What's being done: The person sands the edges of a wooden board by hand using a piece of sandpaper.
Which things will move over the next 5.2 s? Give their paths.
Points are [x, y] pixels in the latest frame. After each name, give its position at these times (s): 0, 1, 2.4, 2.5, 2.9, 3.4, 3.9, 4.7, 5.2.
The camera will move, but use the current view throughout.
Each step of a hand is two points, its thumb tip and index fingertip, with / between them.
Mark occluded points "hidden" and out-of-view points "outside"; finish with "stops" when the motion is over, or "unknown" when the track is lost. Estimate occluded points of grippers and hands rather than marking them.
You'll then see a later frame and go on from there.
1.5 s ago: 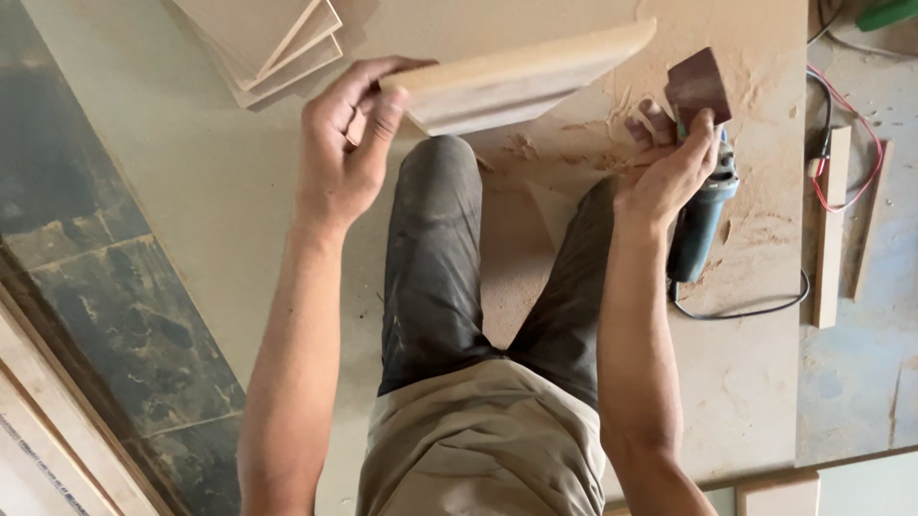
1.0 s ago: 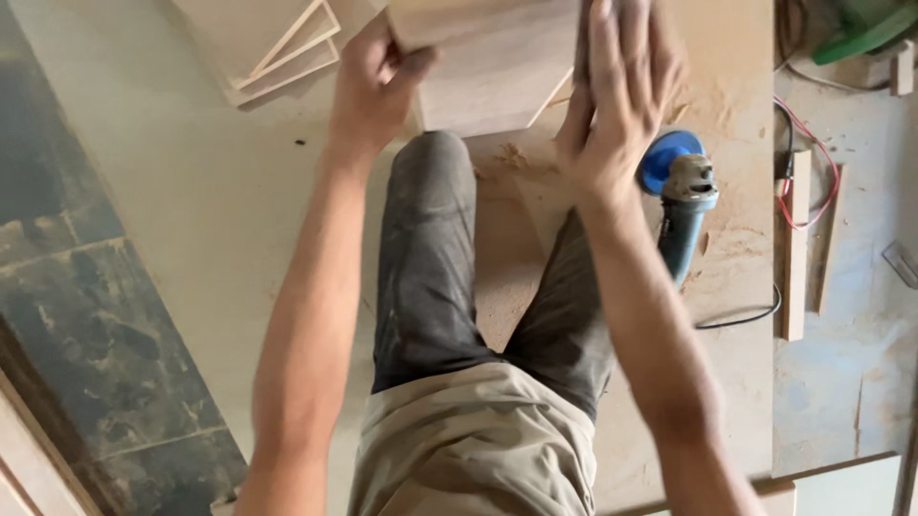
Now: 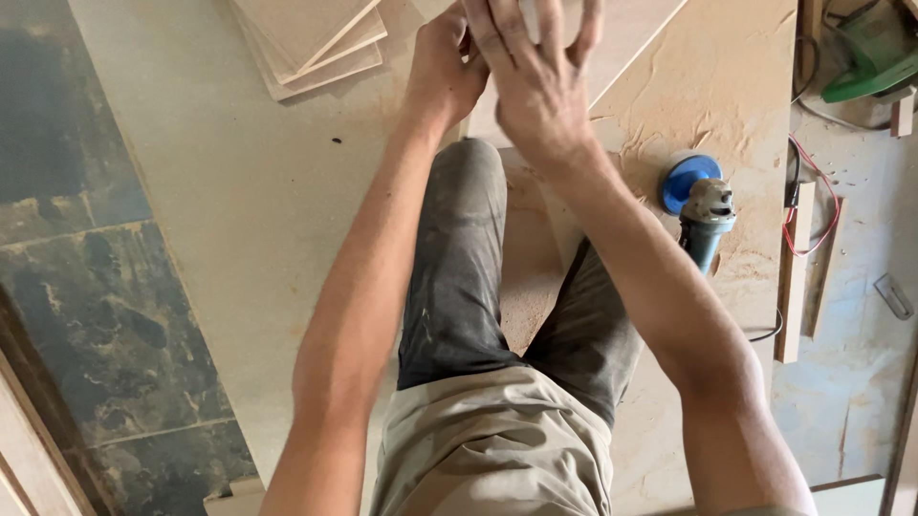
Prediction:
light wooden board with rounded edges: [581, 50] [572, 46] [552, 30] [590, 27] [593, 50] [565, 52] [606, 61] [589, 72] [557, 67]
folded dark brown sandpaper: [531, 9] [491, 13] outside outside outside outside outside [524, 2] outside
left hand: [501, 40]/[486, 32] [500, 38]/[487, 17] [503, 29]/[487, 10] [503, 30]/[491, 11] [503, 32]/[502, 21] [518, 45]/[509, 18] [521, 46]/[512, 25] [520, 52]/[500, 41] [510, 56]/[508, 29]
right hand: [549, 55]/outside [544, 53]/outside [588, 48]/outside [532, 53]/outside [543, 79]/outside [570, 80]/outside [560, 88]/outside [563, 98]/outside [550, 104]/[566, 5]

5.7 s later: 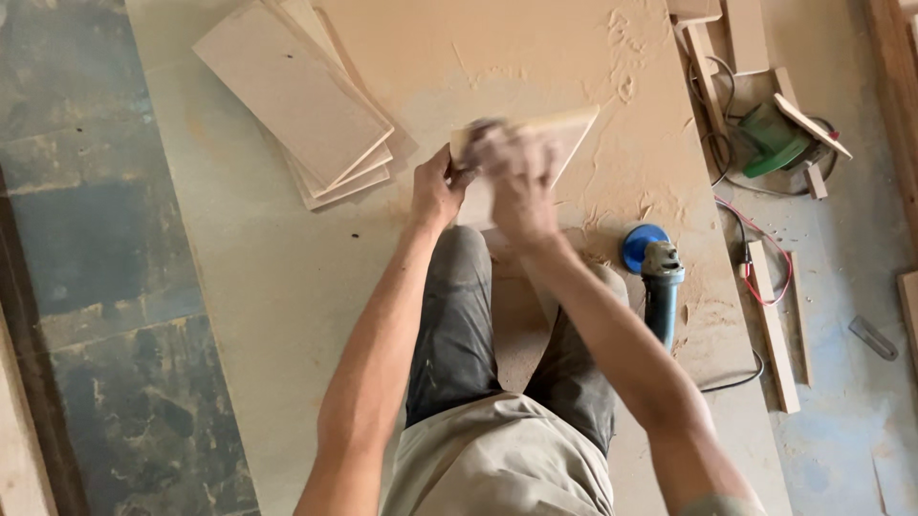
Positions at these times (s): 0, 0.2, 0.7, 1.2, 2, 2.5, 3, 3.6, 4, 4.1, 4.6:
light wooden board with rounded edges: [514, 161] [531, 165] [522, 184] [518, 194] [522, 187] [520, 195] [521, 196] [532, 201] [532, 198] [537, 195] [529, 205]
folded dark brown sandpaper: [483, 139] [468, 138] [664, 160] [600, 214] [556, 178] [572, 173] [558, 172] [569, 173] [572, 183] [573, 164] [560, 179]
left hand: [474, 168]/[467, 145] [471, 173]/[465, 150] [482, 180]/[470, 164] [519, 192]/[500, 173] [510, 185]/[497, 161] [511, 190]/[496, 167] [519, 191]/[501, 178] [534, 178]/[510, 189] [535, 172]/[510, 183] [536, 174]/[512, 184] [532, 182]/[508, 191]
right hand: [516, 186]/[488, 140] [501, 191]/[476, 142] [661, 165]/[657, 155] [590, 234]/[604, 210] [530, 194]/[565, 153] [528, 207]/[587, 164] [508, 219]/[573, 189] [510, 218]/[583, 189] [520, 224]/[583, 179] [519, 225]/[582, 179] [524, 231]/[575, 178]

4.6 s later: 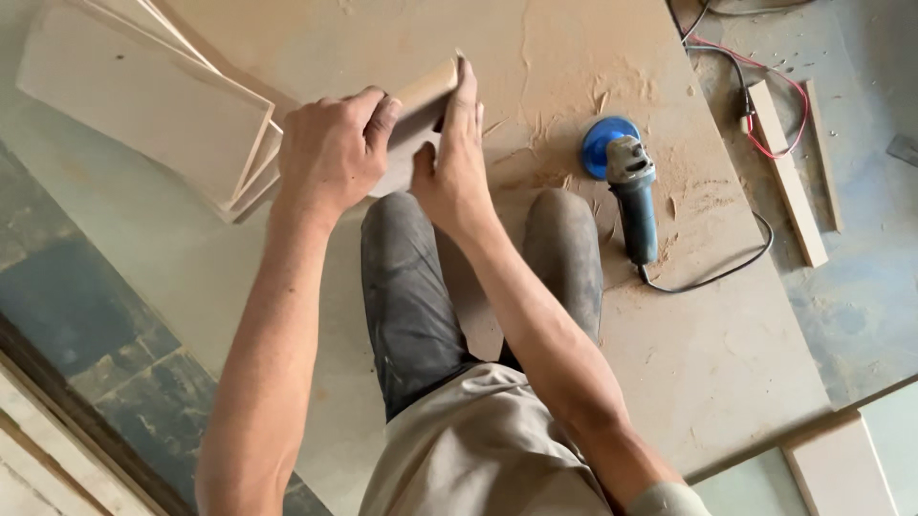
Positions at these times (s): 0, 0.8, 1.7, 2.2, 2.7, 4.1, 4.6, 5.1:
light wooden board with rounded edges: [409, 129] [414, 148] [418, 147] [417, 147] [422, 145] [421, 144] [412, 141] [412, 138]
folded dark brown sandpaper: [455, 75] [467, 91] [462, 98] [461, 115] [461, 120] [462, 104] [451, 97] [448, 89]
left hand: [398, 100]/[380, 118] [399, 113]/[376, 129] [409, 126]/[388, 135] [407, 112]/[383, 124] [413, 119]/[391, 128] [414, 115]/[389, 129] [409, 108]/[392, 123] [412, 98]/[396, 111]
right hand: [436, 152]/[470, 69] [468, 108]/[458, 66] [467, 134]/[471, 101] [460, 135]/[469, 85] [458, 135]/[473, 84] [450, 138]/[481, 87] [437, 150]/[487, 100] [413, 149]/[467, 93]

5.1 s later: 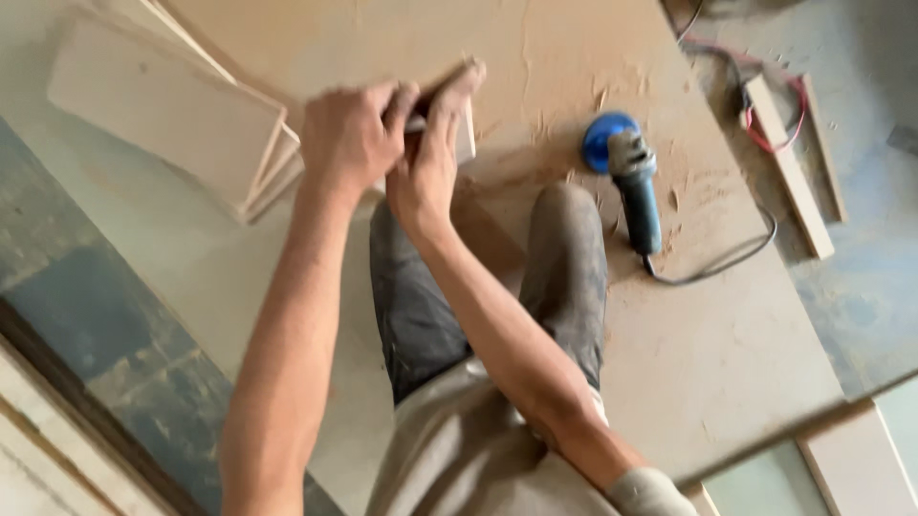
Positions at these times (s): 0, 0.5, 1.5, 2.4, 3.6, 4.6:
light wooden board with rounded edges: [416, 129] [414, 128] [418, 121] [419, 132] [403, 107] [403, 106]
folded dark brown sandpaper: [448, 83] [456, 100] [454, 80] [456, 115] [413, 92] [437, 119]
left hand: [414, 90]/[399, 105] [409, 91]/[391, 110] [407, 85]/[387, 103] [402, 98]/[381, 120] [370, 77]/[344, 113] [359, 71]/[335, 108]
right hand: [418, 144]/[466, 85] [429, 134]/[480, 74] [443, 137]/[465, 67] [447, 147]/[462, 72] [403, 178]/[445, 108] [432, 162]/[442, 101]

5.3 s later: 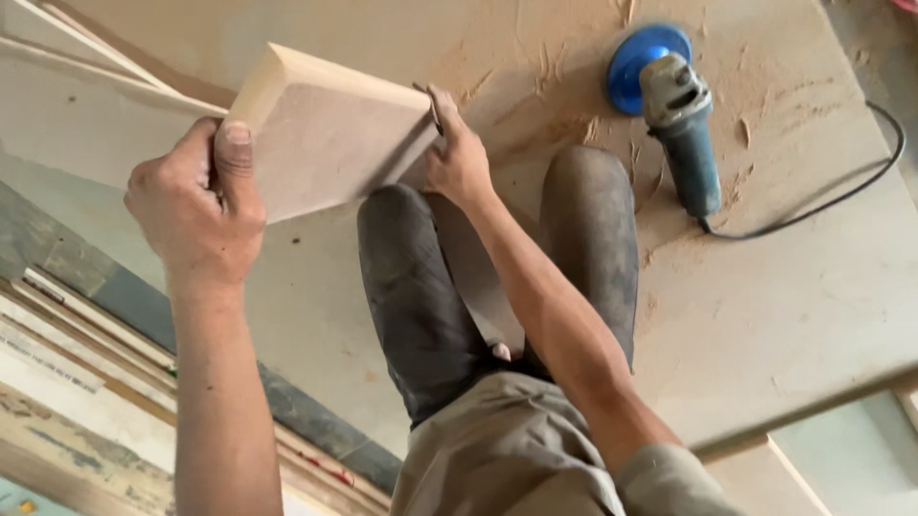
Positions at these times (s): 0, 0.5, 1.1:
folded dark brown sandpaper: [432, 107] [348, 74] [421, 103]
right hand: [410, 142]/[397, 56] [383, 140]/[388, 80] [404, 108]/[400, 61]

